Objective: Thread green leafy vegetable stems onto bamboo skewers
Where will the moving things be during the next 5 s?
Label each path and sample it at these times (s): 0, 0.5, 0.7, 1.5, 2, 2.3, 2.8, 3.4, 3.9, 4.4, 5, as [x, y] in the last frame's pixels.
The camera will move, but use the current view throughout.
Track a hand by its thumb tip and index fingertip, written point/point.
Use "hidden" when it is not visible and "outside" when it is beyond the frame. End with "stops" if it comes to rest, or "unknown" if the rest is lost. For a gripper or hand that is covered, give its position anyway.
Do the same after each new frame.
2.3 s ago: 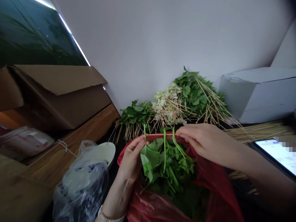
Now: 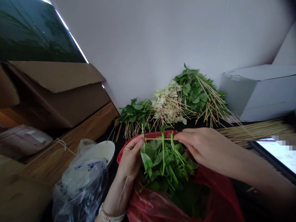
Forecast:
bamboo skewer with green stems: [167, 139] [167, 141] [167, 140] [165, 141] [163, 144] [160, 145] [178, 111] [176, 115] [167, 137] stops
thin green stem with broad leaf: [146, 154] [146, 155] [146, 155] [147, 155] [149, 157] [153, 158] [166, 122] [165, 125] [162, 146] stops
short green leafy sprig: hidden hidden hidden hidden hidden hidden hidden [155, 151] [145, 151] stops
left hand: [146, 140]/[143, 136] [146, 141]/[143, 136] [146, 140]/[143, 136] [147, 143]/[145, 141] [151, 145]/[150, 143] [155, 149]/[154, 146] [165, 157]/[167, 155] [147, 150]/[146, 150] [145, 143]/[142, 141] stops
right hand: [190, 144]/[176, 146] [188, 146]/[179, 151] [188, 147]/[178, 151] [189, 146]/[176, 150] [184, 148]/[176, 154] [179, 149]/[168, 154] [195, 114]/[188, 119] [192, 117]/[186, 121] [186, 133]/[180, 140] [186, 135]/[176, 139] [186, 137]/[175, 140]

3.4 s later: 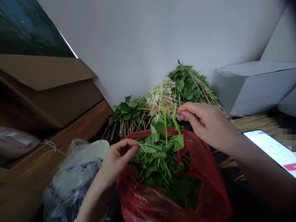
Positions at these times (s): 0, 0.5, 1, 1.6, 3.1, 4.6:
bamboo skewer with green stems: [169, 111] [160, 133] [160, 132] [159, 133] [174, 113] [159, 133]
thin green stem with broad leaf: [158, 121] [156, 143] [155, 142] [154, 143] [164, 126] [153, 143]
short green leafy sprig: [149, 148] [139, 149] [138, 148] [138, 149] hidden hidden
left hand: [141, 147]/[140, 147] [138, 140]/[135, 138] [138, 138]/[136, 139] [139, 139]/[137, 139] [137, 136]/[141, 136] [141, 141]/[140, 134]
right hand: [184, 113]/[178, 117] [179, 129]/[173, 136] [179, 131]/[169, 135] [179, 133]/[168, 136] [185, 115]/[181, 119] [175, 130]/[170, 138]

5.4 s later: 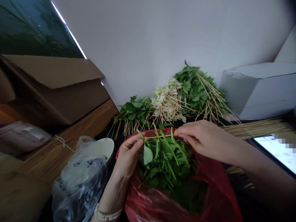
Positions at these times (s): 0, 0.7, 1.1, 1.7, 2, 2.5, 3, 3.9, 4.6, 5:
bamboo skewer with green stems: [165, 136] [163, 137] [161, 138] [169, 116] [178, 100] [180, 99] [164, 135] [164, 135] [163, 136] [160, 139]
green stem with large pale leaf: [147, 150] [151, 153] [152, 151] [158, 132] [167, 116] [166, 116] [160, 154] [160, 153] [159, 154] [157, 155]
left hand: [145, 140]/[144, 134] [147, 141]/[144, 141] [146, 141]/[141, 138] [150, 145]/[152, 136] [169, 169]/[175, 162] [144, 139]/[142, 137] [143, 138]/[141, 133] [144, 140]/[142, 136] [145, 140]/[143, 136] [147, 142]/[146, 141]
right hand: [185, 135]/[175, 140] [181, 139]/[171, 143] [179, 138]/[171, 144] [185, 120]/[179, 124] [194, 108]/[189, 112] [196, 107]/[191, 112] [182, 134]/[182, 143] [181, 136]/[182, 144] [180, 137]/[175, 144] [181, 141]/[176, 149]

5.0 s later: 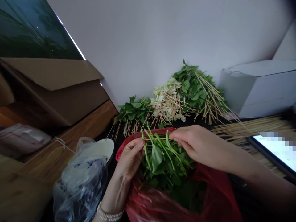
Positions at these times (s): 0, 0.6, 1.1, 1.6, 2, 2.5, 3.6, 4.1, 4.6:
bamboo skewer with green stems: [159, 139] [179, 97] [177, 98] [175, 100] [174, 101] [173, 104] [175, 102] [179, 99] [181, 99]
green stem with large pale leaf: [156, 155] [163, 108] [163, 111] [162, 113] [161, 113] [160, 114] [162, 112] [165, 108] [168, 107]
thick green vegetable stem: [146, 152] [169, 91] [167, 94] [165, 96] [164, 96] [164, 99] [166, 96] hidden hidden
small green leaf scrap: hidden hidden [146, 137] [161, 154] [142, 141] hidden hidden hidden hidden
heap of loose leafy greens: [166, 175] [166, 175] [166, 175] [166, 175] [166, 175] [166, 175] [169, 171] [165, 159] [163, 158]
left hand: [147, 143]/[145, 141] [168, 155]/[168, 150] [148, 139]/[147, 140] [169, 163]/[168, 154] [145, 146]/[144, 142] unknown
right hand: [180, 141]/[175, 148] [197, 107]/[187, 108] [195, 108]/[185, 109] [194, 109]/[184, 112] [194, 110]/[184, 112] [192, 112]/[183, 114] [195, 109]/[186, 112] [197, 107]/[188, 108] [197, 106]/[189, 106]

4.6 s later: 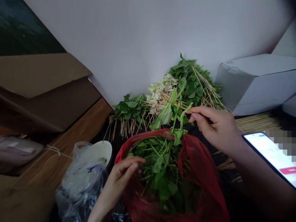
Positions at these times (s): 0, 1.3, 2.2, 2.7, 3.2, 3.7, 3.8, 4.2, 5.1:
bamboo skewer with green stems: [179, 108] [175, 110] [171, 111] [172, 112] [172, 113] [168, 131] [165, 139] [160, 142] [158, 143]
green stem with large pale leaf: [165, 115] [163, 118] [161, 120] [162, 119] [162, 119] [160, 146] [160, 154] [157, 156] [156, 157]
left hand: [142, 167]/[148, 165] [151, 144]/[155, 140] [160, 177]/[162, 157] [137, 155]/[140, 145] [154, 159]/[155, 160] [134, 143]/[134, 142] [135, 143]/[135, 138] [137, 145]/[138, 141] [137, 146]/[135, 144]
right hand: [195, 116]/[187, 116] [193, 117]/[184, 116] [190, 120]/[182, 119] [190, 118]/[182, 118] [190, 119]/[182, 117] [186, 133]/[180, 137] [184, 137]/[178, 143] [178, 140]/[174, 149] [177, 142]/[174, 151]

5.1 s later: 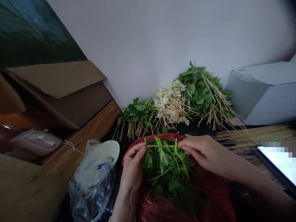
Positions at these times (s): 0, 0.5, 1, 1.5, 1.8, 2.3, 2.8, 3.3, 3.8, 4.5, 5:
bamboo skewer with green stems: [166, 146] [165, 146] [164, 147] [164, 148] [164, 149] [164, 149] [163, 148] [175, 126] [173, 129] [171, 134] [165, 144]
green stem with large pale leaf: [164, 160] [163, 160] [163, 161] [162, 162] [161, 162] [160, 162] [160, 162] [168, 135] [166, 139] [165, 147] [161, 157]
slender green stem with leaves: [148, 157] [148, 158] [148, 160] [149, 160] [148, 161] [151, 162] [153, 157] [158, 131] [156, 133] [153, 142] hidden
long green vegetable stem: hidden hidden hidden hidden hidden hidden hidden hidden hidden [139, 160] [147, 150]
left hand: [145, 147]/[143, 145] [145, 147]/[144, 146] [146, 149]/[144, 148] [147, 149]/[147, 148] [147, 150]/[146, 149] [149, 151]/[147, 149] [150, 153]/[151, 148] [168, 171]/[170, 169] [168, 171]/[172, 164] [138, 142]/[142, 139] [143, 145]/[143, 141]
right hand: [185, 147]/[181, 156] [185, 147]/[180, 155] [185, 149]/[177, 155] [185, 151]/[177, 158] [185, 151]/[177, 158] [183, 151]/[176, 159] [181, 149]/[174, 156] [193, 131]/[186, 134] [191, 133]/[184, 137] [190, 137]/[183, 142] [182, 146]/[177, 152]

